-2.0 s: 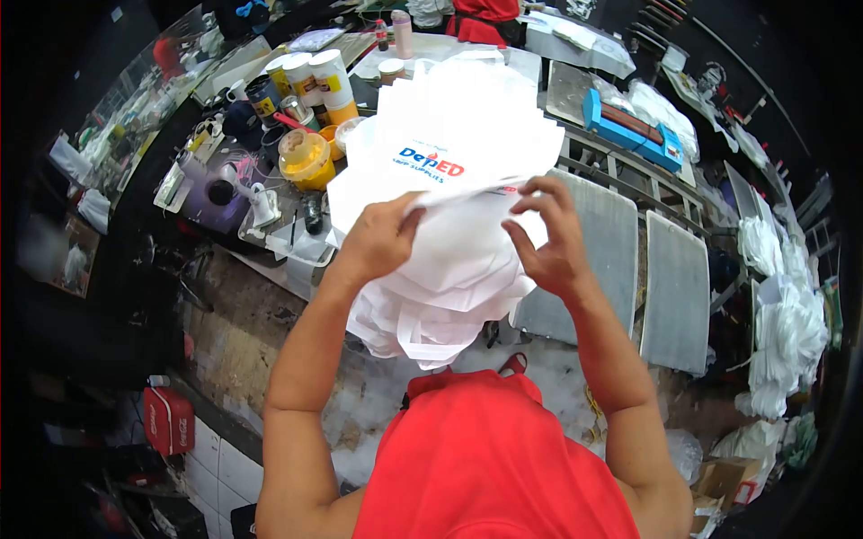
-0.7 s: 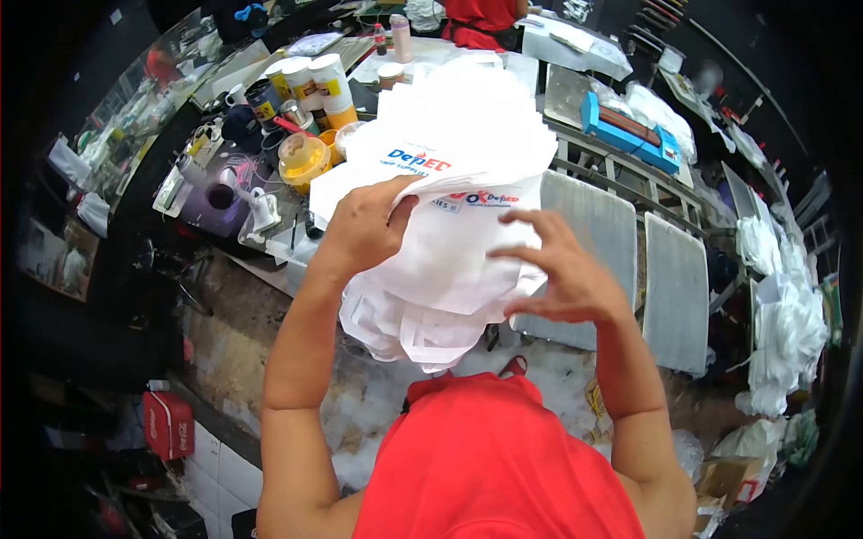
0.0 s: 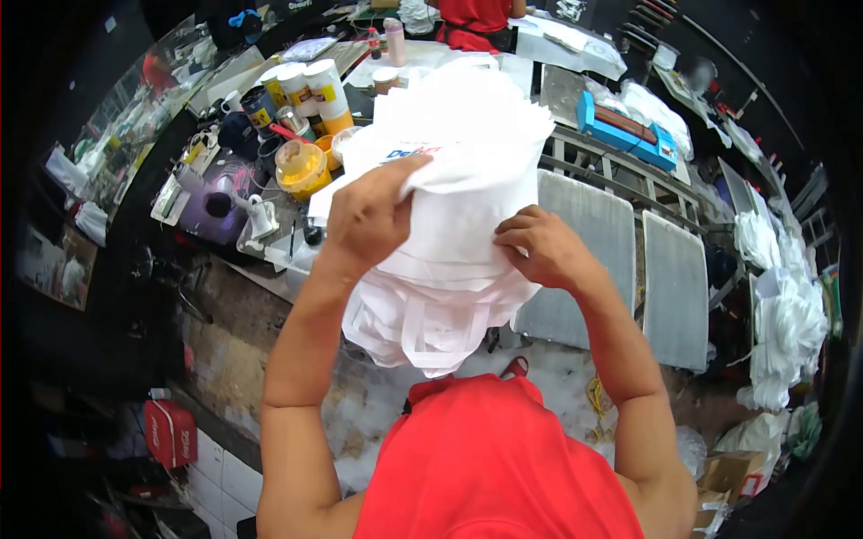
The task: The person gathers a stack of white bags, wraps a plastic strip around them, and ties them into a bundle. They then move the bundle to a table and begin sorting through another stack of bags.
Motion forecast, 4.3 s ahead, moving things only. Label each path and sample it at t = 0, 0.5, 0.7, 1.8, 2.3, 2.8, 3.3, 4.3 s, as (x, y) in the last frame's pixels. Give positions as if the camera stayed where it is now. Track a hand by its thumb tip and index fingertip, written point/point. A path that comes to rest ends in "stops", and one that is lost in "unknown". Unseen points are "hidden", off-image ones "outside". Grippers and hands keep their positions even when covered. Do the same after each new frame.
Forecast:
left hand: (406, 180)/(420, 152) (438, 220)/(453, 186) (420, 198)/(432, 173) (431, 208)/(443, 183) (433, 205)/(440, 181) (427, 195)/(430, 174) (441, 208)/(446, 180) (440, 194)/(447, 169)
right hand: (514, 254)/(498, 237) (502, 222)/(499, 205) (519, 250)/(514, 230) (513, 241)/(512, 237) (519, 224)/(514, 222) (531, 256)/(520, 246) (517, 221)/(513, 218) (507, 218)/(498, 215)

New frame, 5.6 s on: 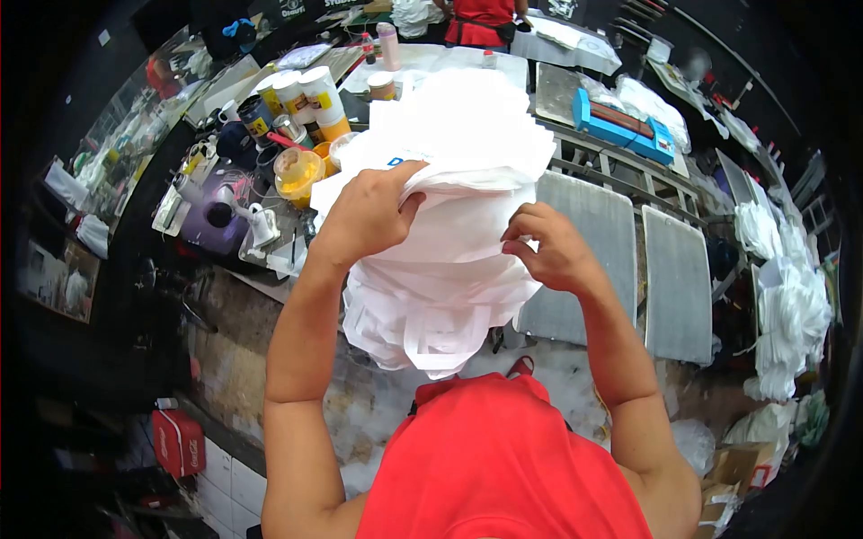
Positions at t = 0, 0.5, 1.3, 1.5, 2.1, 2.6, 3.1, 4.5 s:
stack of white DepEd-printed bags: (445, 143) (447, 137) (449, 138) (448, 138) (444, 146) (462, 184) (703, 218) (569, 262)
left hand: (420, 196)/(423, 166) (414, 190)/(420, 166) (415, 183)/(421, 165) (419, 188)/(423, 170) (425, 206)/(428, 176) (493, 315)/(499, 266) (649, 178)/(618, 164) (525, 371)/(513, 351)
right hand: (507, 243)/(509, 240) (506, 244)/(509, 240) (506, 241)/(508, 236) (506, 242)/(508, 237) (502, 240)/(505, 233) (522, 175)/(513, 161) (750, 258)/(737, 223) (604, 281)/(603, 275)

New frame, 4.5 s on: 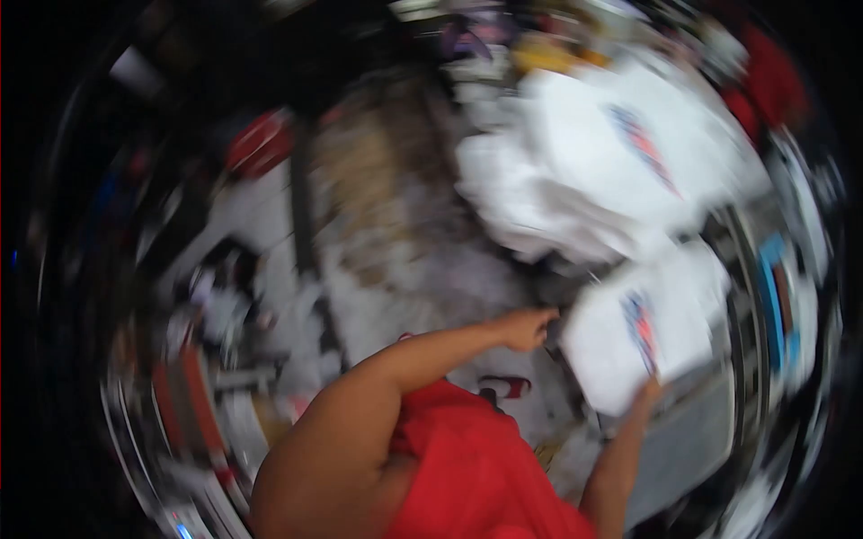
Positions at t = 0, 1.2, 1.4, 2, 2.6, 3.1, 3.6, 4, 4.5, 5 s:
white plastic strip: hidden hidden hidden (114, 304) (231, 396) outside outside outside (633, 491) (676, 480)
left hand: (537, 329)/(547, 307) (350, 399)/(362, 403) (341, 368)/(354, 368) (347, 328)/(358, 325) (246, 359)/(247, 382) (343, 515)/(336, 502) outside outside (669, 400)/(664, 397) (710, 435)/(709, 436)
right hand: (649, 373)/(654, 369) (235, 300)/(243, 296) (221, 315)/(232, 310) (67, 263)/(68, 261) (192, 398)/(197, 402) unknown

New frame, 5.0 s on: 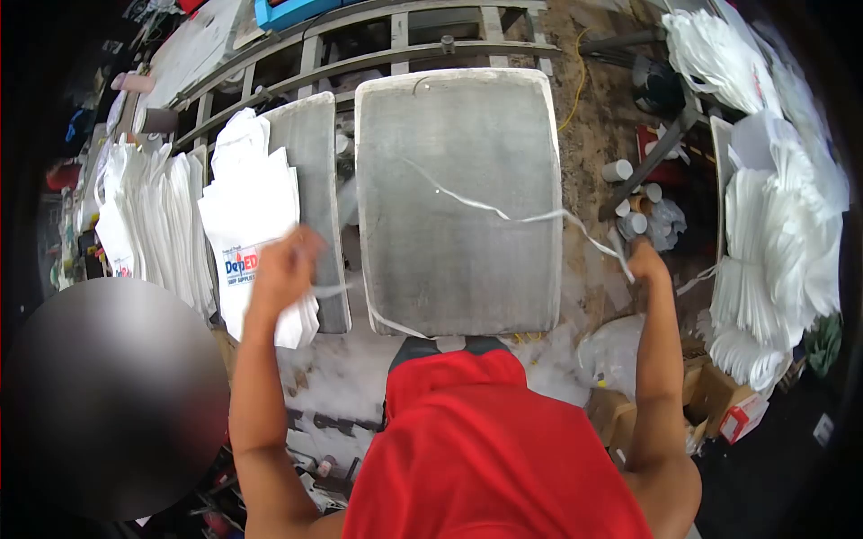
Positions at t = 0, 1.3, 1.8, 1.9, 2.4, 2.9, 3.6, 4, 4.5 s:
white plastic strip: (502, 216) (458, 185) (460, 198) (459, 200) (451, 207) (443, 203) stops
left hand: (305, 243)/(312, 241) (350, 184)/(349, 183) (350, 209)/(349, 206) (349, 212)/(348, 208) (347, 220)/(346, 204) (295, 313)/(271, 293) (247, 318)/(241, 305) (256, 329)/(252, 315) (257, 325)/(250, 314)
right hand: (619, 244)/(631, 220) (569, 185)/(572, 182) (566, 196)/(567, 189) (566, 198)/(567, 191) (554, 208)/(560, 184) (409, 272)/(410, 254) (294, 326)/(278, 311) (265, 318)/(260, 308) (273, 312)/(282, 302)

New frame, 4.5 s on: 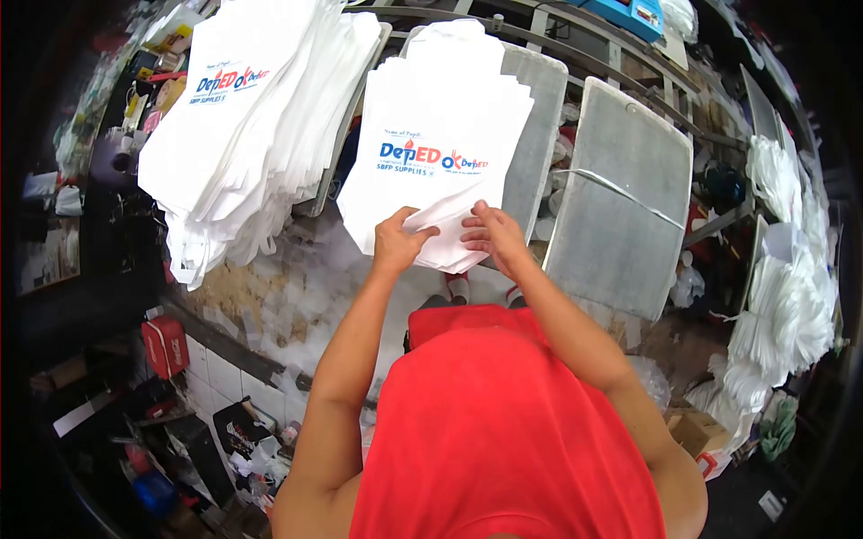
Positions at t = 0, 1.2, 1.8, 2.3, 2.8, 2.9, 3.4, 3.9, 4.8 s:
left hand: (434, 225)/(421, 210) (433, 230)/(429, 211) (421, 215)/(418, 207) (416, 217)/(413, 207) (420, 218)/(406, 207) (414, 217)/(400, 204) (424, 225)/(418, 192) (417, 211)/(413, 190) (426, 211)/(420, 189)
right hand: (468, 217)/(471, 213) (469, 216)/(468, 215) (476, 248)/(464, 229) (467, 222)/(487, 217) (464, 214)/(477, 205) (466, 211)/(474, 201) (452, 215)/(454, 198) (466, 204)/(475, 201) (474, 203)/(481, 201)

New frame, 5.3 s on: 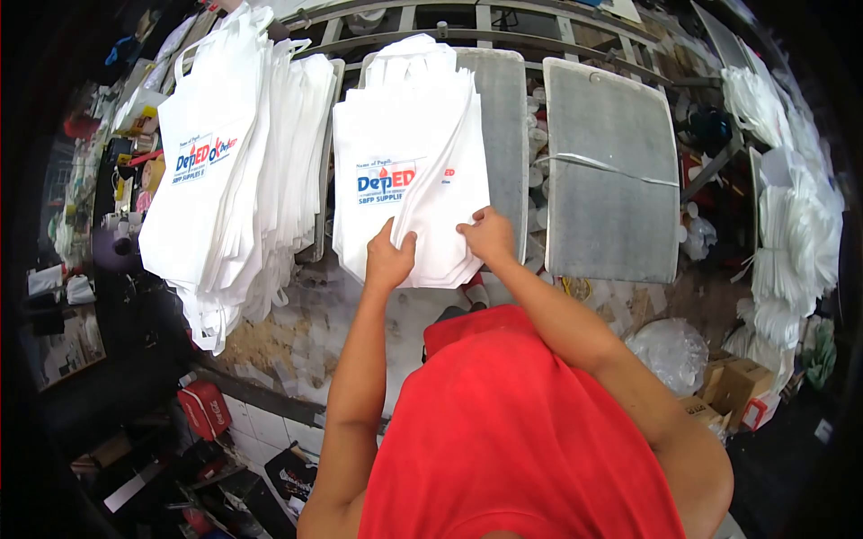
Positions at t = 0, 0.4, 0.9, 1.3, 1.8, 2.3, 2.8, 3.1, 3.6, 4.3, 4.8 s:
left hand: (411, 231)/(402, 216) (412, 231)/(405, 216) (411, 230)/(402, 216) (414, 228)/(407, 215) (413, 234)/(406, 212) (424, 235)/(413, 212) (420, 234)/(409, 212) (427, 233)/(412, 209) (419, 230)/(409, 213) (428, 237)/(412, 209) (418, 235)/(402, 206)
right hand: (461, 223)/(477, 215) (460, 225)/(467, 218) (466, 213)/(471, 207) (445, 208)/(452, 215) (461, 215)/(478, 208) (453, 211)/(459, 209) (459, 217)/(473, 214) (448, 213)/(446, 215) (457, 214)/(464, 213) (452, 212)/(450, 210) (472, 209)/(482, 202)

